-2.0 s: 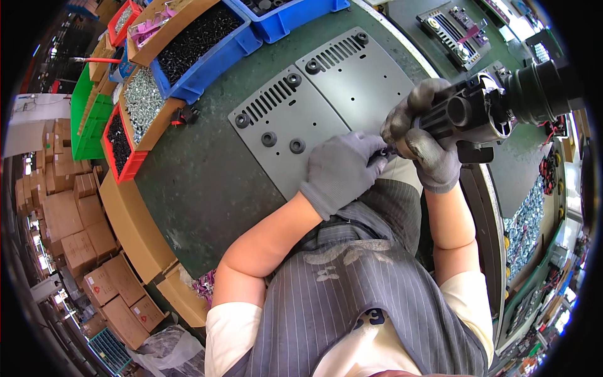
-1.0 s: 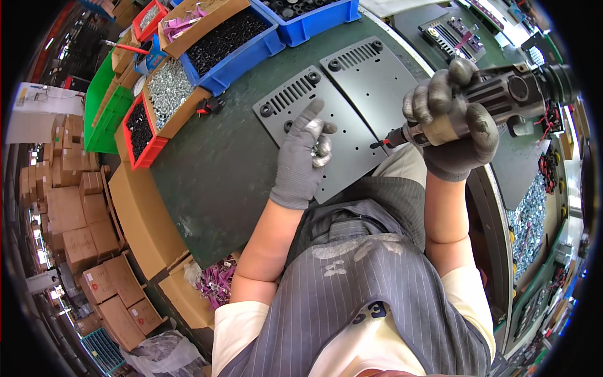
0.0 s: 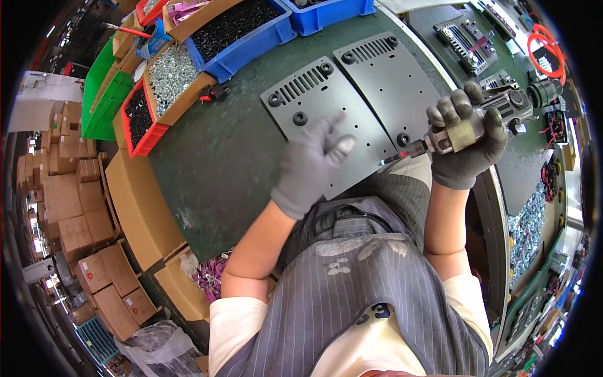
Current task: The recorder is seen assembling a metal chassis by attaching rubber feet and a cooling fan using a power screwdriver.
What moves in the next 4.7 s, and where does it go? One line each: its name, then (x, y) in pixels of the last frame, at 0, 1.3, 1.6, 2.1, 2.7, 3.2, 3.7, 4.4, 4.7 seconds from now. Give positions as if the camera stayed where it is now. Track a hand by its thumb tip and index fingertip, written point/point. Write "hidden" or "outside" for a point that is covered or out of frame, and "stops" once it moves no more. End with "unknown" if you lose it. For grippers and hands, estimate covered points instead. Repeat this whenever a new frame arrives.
pneumatic screwdriver with orange hose: (471, 128) (438, 102) (468, 118) (459, 124) (418, 130) (431, 131) (437, 133) (358, 169) (358, 165)
left hand: (349, 137)/(343, 123) (333, 119)/(346, 111) (322, 118)/(332, 105) (333, 131)/(351, 129) (321, 140)/(343, 146) (328, 150)/(359, 158) (308, 131)/(299, 114) (340, 195)/(334, 177) (341, 193)/(332, 178)
right hand: (502, 124)/(480, 88) (410, 124)/(406, 87) (456, 133)/(453, 76) (483, 131)/(460, 67) (458, 131)/(423, 63) (468, 133)/(432, 86) (466, 126)/(438, 87) (322, 188)/(334, 151) (313, 193)/(321, 161)

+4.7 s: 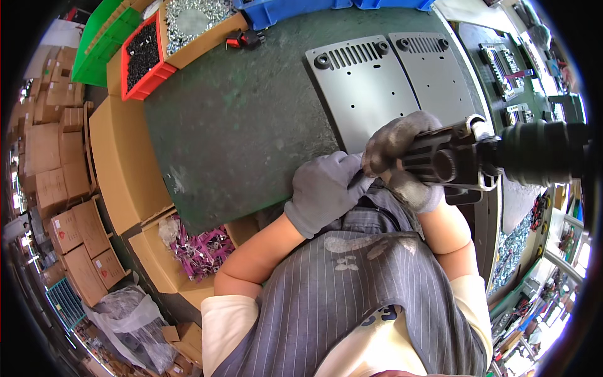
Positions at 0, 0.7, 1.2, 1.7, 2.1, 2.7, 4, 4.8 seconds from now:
pneumatic screwdriver with orange hose: (435, 158) (404, 137) (394, 143) (378, 127) (381, 121) (375, 121) (382, 139) (435, 227)
left hand: (372, 179)/(364, 161) (400, 163)/(377, 128) (362, 152)/(354, 114) (264, 14)/(255, 10) outside (143, 62)/(136, 59) (144, 45)/(158, 33) (409, 138)/(415, 143)
right hand: (378, 177)/(392, 144) (405, 200)/(432, 60) (466, 136)/(393, 94) (391, 141)/(358, 138) (408, 142)/(364, 123) (403, 144)/(362, 128) (400, 177)/(364, 132) (440, 263)/(425, 213)

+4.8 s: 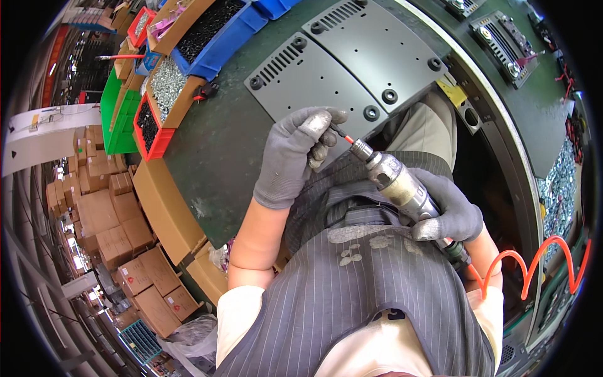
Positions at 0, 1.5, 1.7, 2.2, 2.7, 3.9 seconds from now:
pneumatic screwdriver with orange hose: (405, 193) (424, 177) (442, 188) (434, 180) (437, 179) (386, 188)
left hand: (319, 114)/(338, 115) (368, 92)/(381, 92) (309, 88)/(315, 66) (297, 88)/(307, 70) (295, 81)/(310, 70) (291, 109)/(315, 112)
right hand: (417, 236)/(396, 181) (430, 220)/(421, 159) (448, 232)/(435, 175) (436, 210)/(432, 170) (436, 202)/(433, 162) (398, 234)/(375, 179)

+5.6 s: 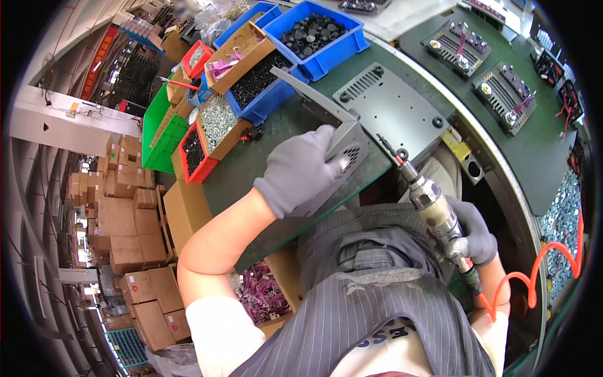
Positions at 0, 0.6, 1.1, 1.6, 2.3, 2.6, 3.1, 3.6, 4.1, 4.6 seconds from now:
pneumatic screwdriver with orange hose: (435, 212) (419, 193) (413, 181) (463, 196) (490, 170) (488, 161) stops
gray L-shaped metal chassis: (330, 127) (332, 130) (337, 129) (337, 131) (331, 141) (331, 138) (339, 137) (343, 135) (325, 149) (321, 137)
gray L-shaped metal chassis: (392, 111) (392, 111) (392, 111) (392, 111) (392, 111) (392, 111) (390, 114) (398, 106) (385, 106) (373, 96)
round black rubber foot: (402, 155) (402, 155) (402, 155) (402, 155) (402, 155) (402, 155) (403, 142) hidden hidden hidden
round black rubber foot: (353, 115) (356, 116) hidden hidden (360, 143) (361, 142) (361, 142) hidden hidden hidden
round black rubber foot: (344, 175) (351, 144) (356, 116) (353, 118) (342, 122) (343, 120) (349, 122) hidden hidden hidden
left hand: (344, 157)/(329, 145) (347, 157)/(329, 146) (344, 161)/(331, 147) (341, 157)/(339, 128) (341, 162)/(334, 131) (345, 159)/(341, 131) (276, 175)/(280, 156) (319, 208)/(310, 196) (316, 203)/(303, 187) (331, 190)/(329, 180)
right hand: (452, 255)/(426, 209) (429, 232)/(412, 192) (424, 224)/(413, 187) (467, 239)/(461, 192) (501, 167)/(487, 178) (454, 198)/(442, 196) (405, 188)/(394, 191) (445, 138)/(443, 122) (434, 121)/(431, 111) (422, 82)/(417, 74)

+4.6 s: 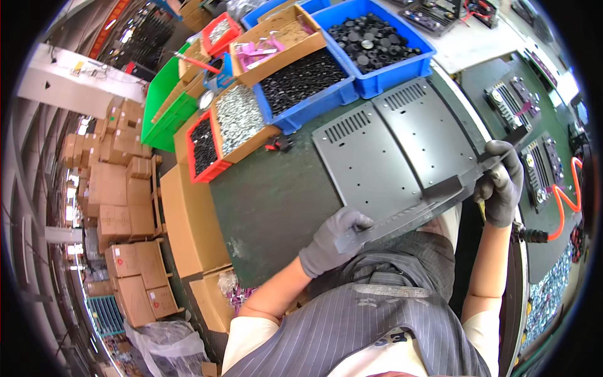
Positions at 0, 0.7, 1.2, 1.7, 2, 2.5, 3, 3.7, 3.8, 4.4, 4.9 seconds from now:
gray L-shaped metal chassis: (369, 177) (378, 185) stops
gray L-shaped metal chassis: (432, 141) (429, 137) (429, 137) (429, 137) (429, 137) (443, 159) (441, 155) (435, 133) stops
black and red power switch: (284, 143) (274, 165) (387, 244) (465, 237) (511, 163) (507, 158) (500, 139) (498, 139) (506, 149) stops
black and red power switch: (272, 144) (268, 173) hidden hidden hidden hidden hidden (480, 92) (461, 98) (446, 171) (432, 211)
left hand: (365, 233)/(366, 223) (284, 163)/(277, 161) (380, 238)/(402, 241) (466, 237)/(462, 231) (470, 289)/(482, 264) (504, 174)/(482, 141) (494, 150)/(471, 131) (524, 36)/(507, 66) (484, 15)/(487, 63) (478, 195)/(487, 144) (412, 225)/(390, 199)
right hand: (498, 166)/(489, 144) (425, 242)/(429, 214) (393, 277)/(398, 254) (459, 251)/(475, 222) (509, 184)/(518, 162) (511, 167)/(516, 145) (507, 150)/(514, 130) (514, 146)/(515, 129) (520, 148)/(521, 117) (468, 206)/(482, 172) (441, 222)/(445, 196)

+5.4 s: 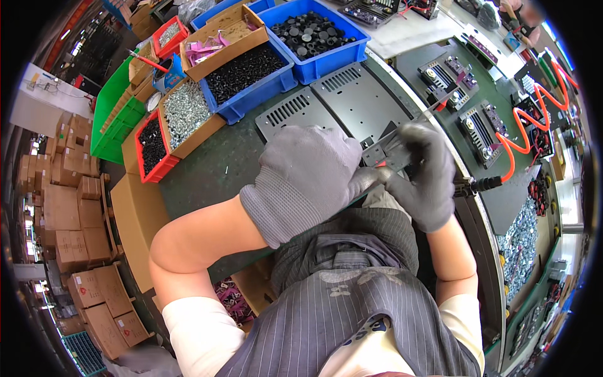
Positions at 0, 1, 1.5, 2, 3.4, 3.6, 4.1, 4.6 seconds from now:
black and red power switch: (379, 158) (363, 150) stops
black square cooling fan: hidden hidden hidden hidden hidden (182, 235) (226, 134) (380, 108)
black square cooling fan: hidden hidden hidden hidden hidden (189, 247) (226, 169) (328, 152)
left hand: (370, 178)/(336, 160) (290, 126)/(284, 119) (232, 170)/(226, 165) (185, 172)/(178, 162) (226, 226)/(221, 224) (179, 224)/(174, 224) (205, 135)/(207, 122) (325, 125)/(322, 115)
right hand: (389, 169)/(403, 133) (388, 153)/(371, 125) (338, 241)/(334, 227) (294, 243)/(283, 233) (279, 231)/(274, 222) (277, 231)/(272, 222) (292, 247)/(287, 240) (438, 229)/(436, 225)

